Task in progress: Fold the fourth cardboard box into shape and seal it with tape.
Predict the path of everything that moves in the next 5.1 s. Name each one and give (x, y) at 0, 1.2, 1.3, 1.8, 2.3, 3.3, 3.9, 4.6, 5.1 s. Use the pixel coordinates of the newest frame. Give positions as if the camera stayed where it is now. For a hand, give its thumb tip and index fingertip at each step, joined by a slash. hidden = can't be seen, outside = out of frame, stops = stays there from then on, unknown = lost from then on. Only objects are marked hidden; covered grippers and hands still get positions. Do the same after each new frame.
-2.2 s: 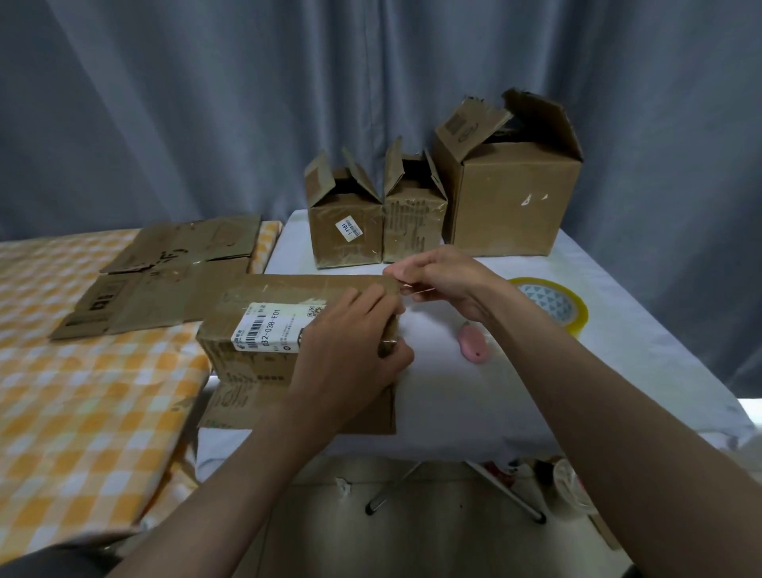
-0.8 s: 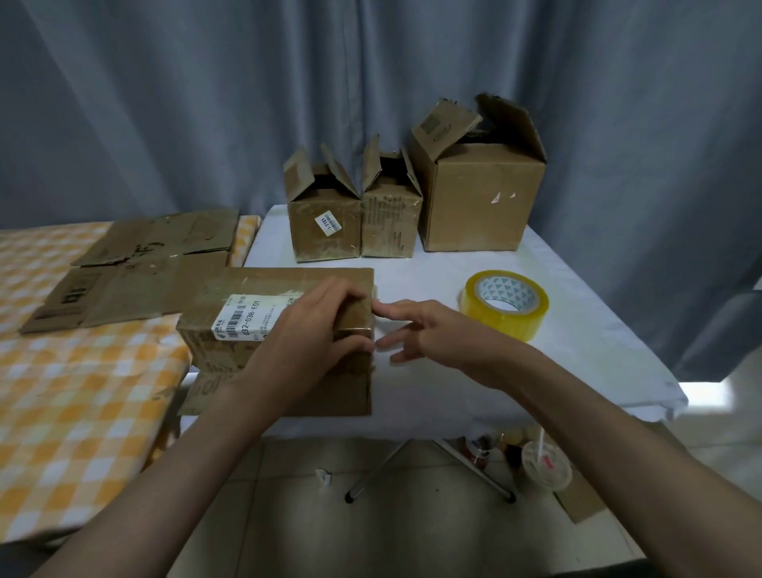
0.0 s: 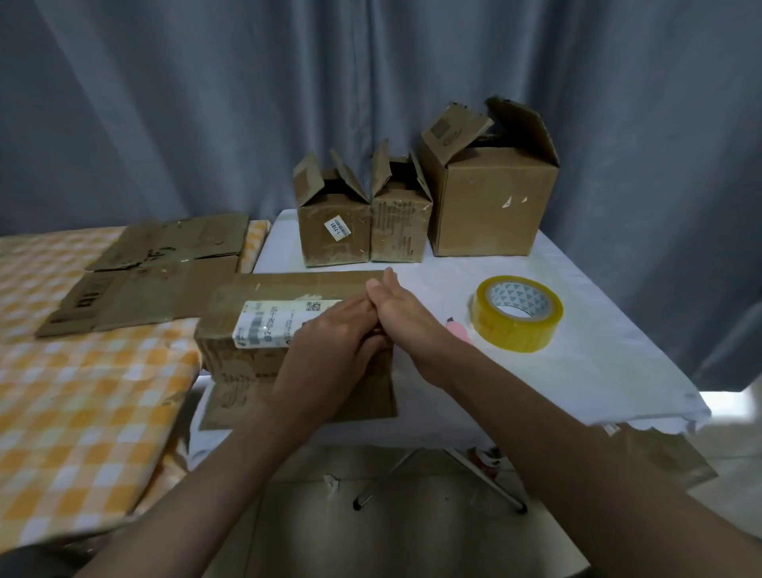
small cardboard box with white shipping label: (298, 343) (326, 327) (329, 327) (351, 315) (361, 300) (350, 304) stops
yellowish roll of packing tape: (517, 312) (517, 312) (517, 312) (513, 314) (471, 261) (441, 292) (451, 325) (476, 338) (465, 348)
left hand: (383, 335)/(387, 306) (304, 344)/(303, 287) (309, 367)/(310, 291) (385, 336)/(341, 281) (404, 299)/(370, 255) (387, 252)/(393, 254) (355, 266)/(348, 277) (299, 299)/(297, 315) (303, 313)/(288, 329)
right hand: (371, 276)/(386, 264) (378, 287)/(393, 257) (369, 289)/(389, 252) (492, 315)/(498, 309) (482, 275)/(475, 255) (439, 280)/(449, 287) (452, 262)/(434, 278) (401, 293)/(460, 298) (393, 305)/(439, 311)

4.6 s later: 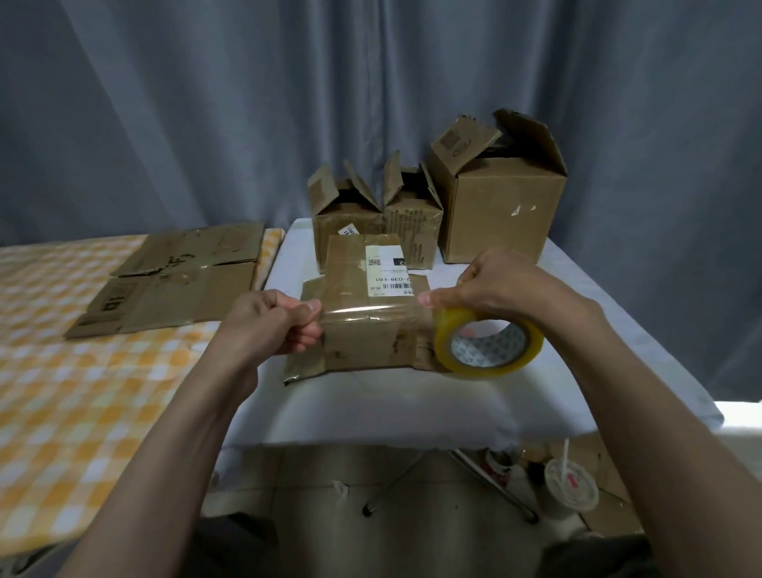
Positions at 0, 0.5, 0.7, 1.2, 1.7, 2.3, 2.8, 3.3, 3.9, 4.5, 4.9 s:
yellowish roll of packing tape: (488, 338) (477, 349) (478, 351) (474, 342) stops
small pink cutter: (467, 340) (467, 340) (467, 340) (467, 340) (487, 340) (466, 264) (453, 264) (443, 281) (435, 295) hidden hidden
left hand: (317, 302)/(314, 317) (319, 316)/(305, 331) (321, 306)/(287, 289) (439, 298)/(386, 280) (442, 299)/(388, 286) (457, 305)/(387, 281) (458, 305)/(392, 281) (459, 305)/(392, 279) (457, 306)/(393, 284) (459, 307)/(392, 283) (456, 305)/(398, 287)
right hand: (414, 296)/(472, 302) (406, 308)/(450, 315) (409, 307)/(454, 318) (464, 274)/(467, 299) (486, 330)/(481, 330) (455, 265)/(455, 250) (444, 284)/(437, 272) (446, 287)/(428, 286) (445, 296)/(418, 301) (489, 312)/(477, 314) (417, 295)/(418, 307)

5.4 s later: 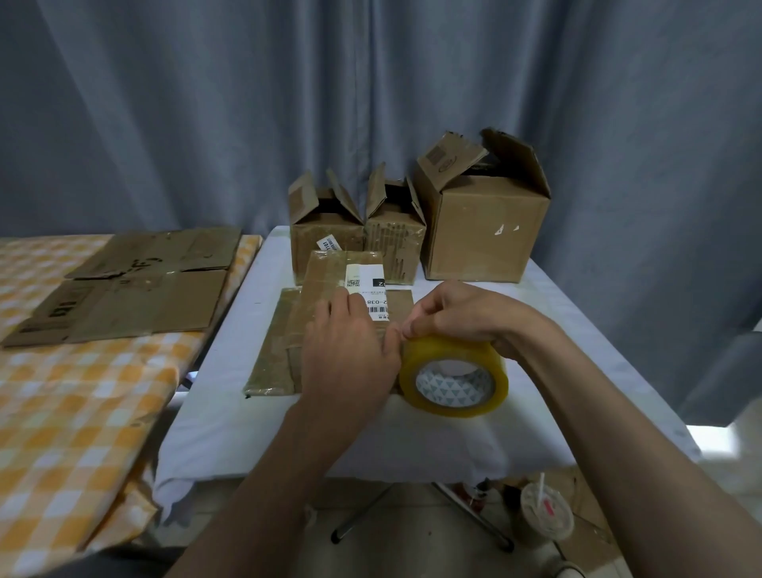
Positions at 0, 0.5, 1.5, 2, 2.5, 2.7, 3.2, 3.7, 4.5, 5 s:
yellowish roll of packing tape: (454, 373) (459, 377) (448, 373) (440, 364) (473, 342) (469, 350) (465, 294) (447, 304) stops
left hand: (393, 312)/(364, 298) (393, 313)/(364, 299) (447, 321)/(439, 307) (420, 309)/(422, 312) (422, 276)/(422, 284) (425, 289)/(428, 293) (361, 273)/(365, 262) (296, 300)/(297, 298) (298, 332)/(291, 326) (320, 350)/(300, 331)
right hand: (404, 325)/(403, 336) (417, 319)/(416, 329) (442, 326)/(438, 316) (421, 353)/(428, 293) (460, 303)/(467, 305) (456, 316)/(464, 314) (458, 294)/(458, 265) (445, 293)/(431, 285) (382, 342)/(394, 336) (377, 354)/(390, 334)

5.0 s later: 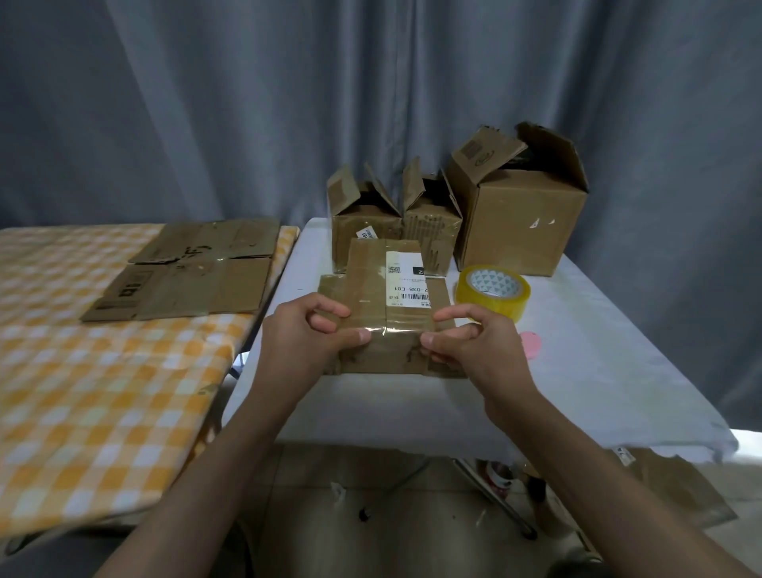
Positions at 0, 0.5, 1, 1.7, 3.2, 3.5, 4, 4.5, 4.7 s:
small cardboard box with white shipping label: (386, 312) (387, 312) (386, 311) (384, 311) (384, 307) (383, 307) (371, 341) (377, 346) (383, 289)
left hand: (369, 331)/(349, 313) (355, 335)/(349, 316) (407, 332)/(358, 316) (352, 349)/(351, 327) (404, 336)/(403, 285) (403, 322)/(409, 297) (334, 268)/(309, 255) (327, 276)/(318, 287) (316, 231)/(304, 222)
right hand: (420, 337)/(433, 319) (428, 331)/(434, 314) (438, 337)/(418, 319) (416, 332)/(426, 331) (417, 330)/(424, 317) (418, 324)/(431, 319) (475, 298)/(467, 288) (454, 294)/(451, 324) (478, 248)/(470, 257)

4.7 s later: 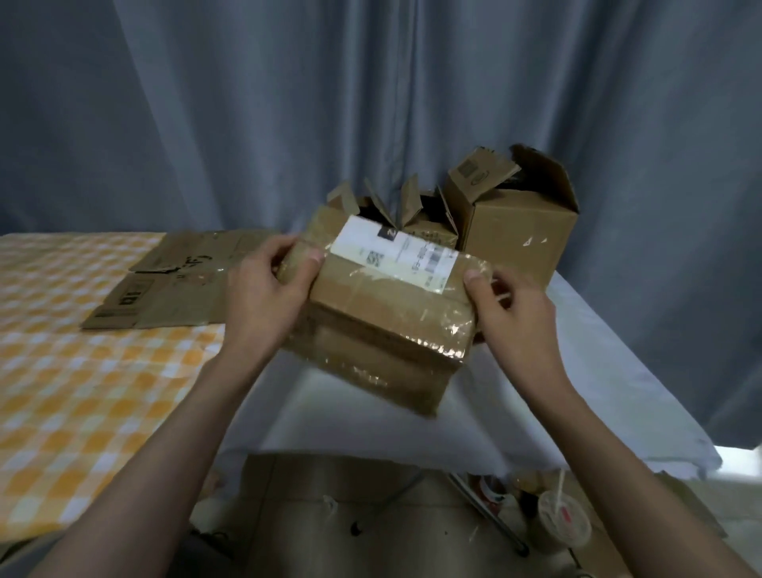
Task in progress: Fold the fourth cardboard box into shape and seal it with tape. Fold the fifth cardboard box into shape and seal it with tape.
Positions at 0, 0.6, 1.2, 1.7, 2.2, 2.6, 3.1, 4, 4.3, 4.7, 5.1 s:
small cardboard box with white shipping label: (381, 304) (387, 329) (388, 350) (381, 343) (432, 276) (560, 292) (554, 316) (571, 308) stops
cardboard box marked 5: (179, 279) (179, 279) (179, 279) (179, 279) (179, 279) (179, 279) (179, 279) (179, 279) (199, 278) (208, 281) (311, 353)
left hand: (318, 247)/(306, 237) (328, 327)/(282, 300) (358, 352)/(348, 333) (362, 344)/(352, 321) (449, 298)/(432, 269) (614, 289)/(557, 267) (599, 336)/(556, 291) (256, 332)/(249, 334) (209, 309)/(201, 300) (216, 283)/(210, 300) (344, 292)/(324, 316)
right hand: (472, 266)/(465, 274) (453, 337)/(463, 343) (415, 319)/(440, 297) (396, 339)/(428, 324) (486, 301)/(505, 261) (641, 298)/(620, 298) (626, 318)/(617, 334) (378, 301)/(370, 292) (273, 309)/(272, 307) (259, 285)/(252, 279) (400, 331)/(392, 324)

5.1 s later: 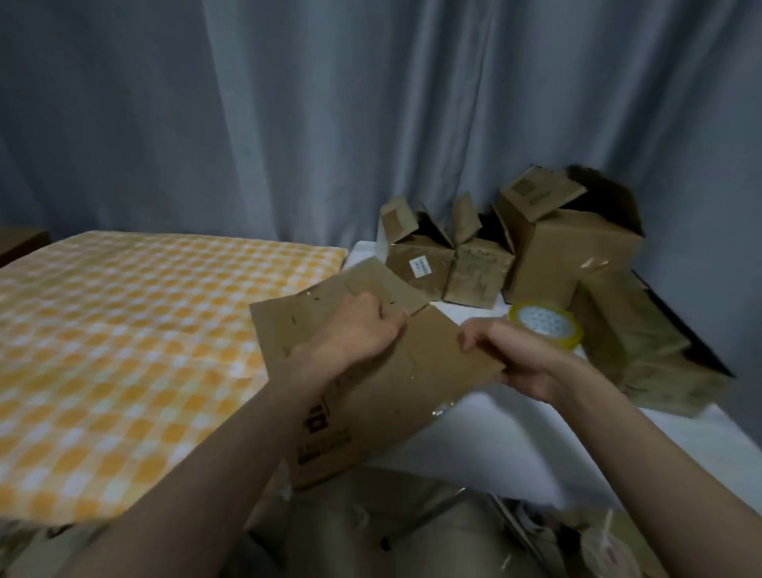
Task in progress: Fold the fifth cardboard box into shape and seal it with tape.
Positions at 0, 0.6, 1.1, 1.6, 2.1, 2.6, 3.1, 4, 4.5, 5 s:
cardboard box marked 5: (363, 364) (371, 424) (374, 415) (436, 320) (452, 311) (456, 318) (465, 327) (473, 325) stops
left hand: (406, 306)/(385, 329) (482, 371)/(439, 385) (434, 324)/(401, 350) (426, 235)/(400, 269) (342, 242)/(361, 263) (386, 247)/(390, 260) (414, 216)/(391, 243) (419, 209)/(412, 197) (443, 207)/(409, 199) (485, 182)/(432, 188)
right hand: (462, 350)/(455, 342) (478, 385)/(470, 395) (436, 342)/(441, 363) (522, 281)/(536, 292) (587, 267)/(587, 255) (562, 275)/(568, 251) (567, 261)/(566, 237) (567, 267)/(568, 231) (590, 281)/(588, 245) (553, 265)/(548, 273)

